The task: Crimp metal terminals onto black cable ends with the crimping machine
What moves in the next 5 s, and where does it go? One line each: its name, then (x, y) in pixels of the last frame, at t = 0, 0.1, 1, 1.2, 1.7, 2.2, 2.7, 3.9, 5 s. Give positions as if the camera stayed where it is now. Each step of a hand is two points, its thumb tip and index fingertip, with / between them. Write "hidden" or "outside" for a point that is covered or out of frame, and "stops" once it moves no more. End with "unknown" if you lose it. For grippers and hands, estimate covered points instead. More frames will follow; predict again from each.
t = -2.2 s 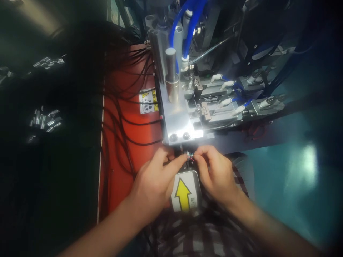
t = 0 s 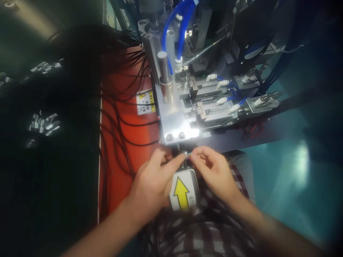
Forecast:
left hand: (177, 166)/(184, 156) (176, 166)/(183, 156) (175, 165)/(184, 156) (173, 166)/(183, 156) (168, 167)/(180, 158) (168, 166)/(180, 157) (170, 166)/(181, 157) (171, 166)/(182, 158) (167, 164)/(177, 159)

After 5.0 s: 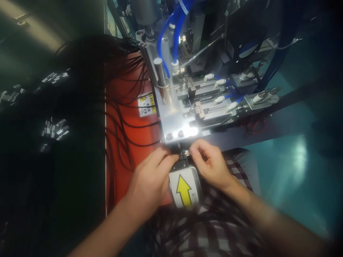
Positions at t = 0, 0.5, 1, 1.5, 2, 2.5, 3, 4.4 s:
black cable with stripped end: (181, 154) (182, 154) (180, 155) (170, 158) (157, 163) (162, 160) stops
left hand: (168, 162)/(178, 158) (166, 162)/(176, 157) (169, 162)/(177, 157) (161, 164)/(166, 160) (135, 172)/(149, 165) (137, 179)/(155, 162) (145, 177)/(157, 162) (145, 177)/(155, 162)
right hand: (191, 149)/(194, 158) (197, 143)/(194, 158) (192, 150)/(193, 159) (191, 148)/(196, 159) (191, 149)/(196, 160) (191, 148)/(195, 159) (187, 154)/(196, 160) (189, 149)/(195, 160)

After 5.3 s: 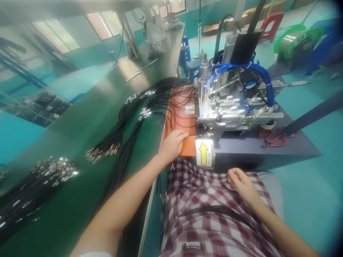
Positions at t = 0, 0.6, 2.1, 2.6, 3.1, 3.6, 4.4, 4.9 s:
black cable with stripped end: (191, 136) (189, 129) (188, 128) (188, 129) (187, 128) (188, 129) (183, 130) (183, 130)
black cable with stripped end: hidden hidden (177, 144) (179, 141) (189, 149) (188, 150) (186, 133) (188, 142)
left hand: (181, 140)/(188, 136) (180, 133)/(190, 128) (178, 124)/(188, 120) (178, 125)/(188, 121) (179, 125)/(188, 120) (180, 126)/(188, 120) (142, 124)/(137, 118) (145, 121)/(143, 117)
right hand: (228, 171)/(229, 179) (221, 177)/(223, 186) (177, 158)/(177, 152) (187, 155)/(182, 160) (225, 186)/(209, 191) (212, 183)/(202, 186) (216, 150)/(208, 147) (224, 153)/(219, 166)

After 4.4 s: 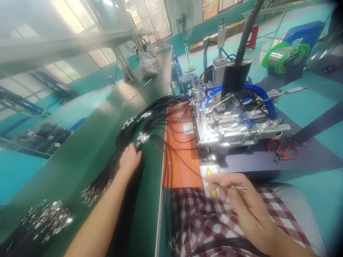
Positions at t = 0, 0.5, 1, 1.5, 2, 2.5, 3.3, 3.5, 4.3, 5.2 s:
black cable with stripped end: (189, 168) (193, 175) (190, 172) (186, 165) (188, 156) (187, 153) (185, 152) (185, 153) (187, 152) (188, 152)
left hand: (141, 150)/(136, 144) (144, 148)/(142, 143) (174, 150)/(176, 153) (176, 144)/(179, 144) (216, 173)/(217, 173) (219, 166)/(220, 170) (215, 162)/(214, 166) (214, 162)/(219, 169) (217, 168)/(222, 168) (220, 166)/(220, 168)
right hand: (228, 190)/(218, 188) (238, 191)/(235, 209) (230, 178)/(229, 189) (209, 204)/(207, 210) (220, 170)/(217, 169) (223, 161)/(223, 166) (218, 158)/(221, 164) (222, 161)/(222, 166) (226, 160)/(224, 163) (221, 157)/(223, 164)

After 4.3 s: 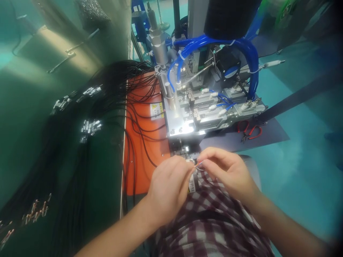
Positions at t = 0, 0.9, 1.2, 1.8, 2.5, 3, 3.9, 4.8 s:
black cable with stripped end: (148, 156) (150, 156) (151, 156) (151, 151) (151, 153) (152, 152) (154, 150) (150, 149)
left hand: (190, 173)/(196, 173) (194, 169)/(194, 171) (191, 165)/(197, 168) (194, 162)/(194, 163) (190, 162)/(193, 166) (192, 163)/(195, 166) (194, 161)/(194, 162) (192, 159)/(190, 158)
right hand: (202, 161)/(199, 164) (196, 159)/(198, 167) (196, 157)/(200, 166) (204, 152)/(199, 155) (205, 164)/(199, 162) (206, 158)/(201, 153) (191, 158)/(195, 171) (192, 154)/(195, 162)

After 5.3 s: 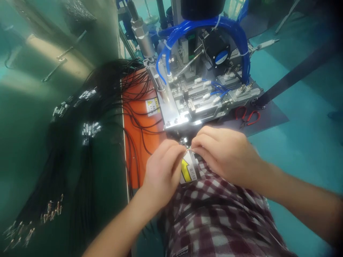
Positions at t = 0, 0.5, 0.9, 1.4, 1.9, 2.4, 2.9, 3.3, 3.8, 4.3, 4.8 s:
black cable with stripped end: (147, 148) (148, 139) (148, 139) (150, 140) (133, 150) (141, 146) (154, 159) (151, 163) (149, 143) stops
left hand: (181, 154)/(188, 154) (182, 149)/(184, 150) (184, 140)/(185, 143) (187, 143)/(186, 147) (159, 181)/(162, 177) (182, 162)/(184, 156) (91, 142)/(91, 138) (98, 135)/(93, 128) (190, 158)/(187, 158) (179, 151)/(177, 155) (184, 151)/(182, 151)
right hand: (196, 147)/(197, 153) (182, 147)/(191, 155) (189, 142)/(190, 149) (188, 146)/(192, 155) (169, 177)/(172, 186) (192, 160)/(196, 169) (191, 161)/(195, 171) (180, 158)/(187, 170) (183, 154)/(192, 165) (184, 154)/(185, 164) (187, 151)/(188, 158)

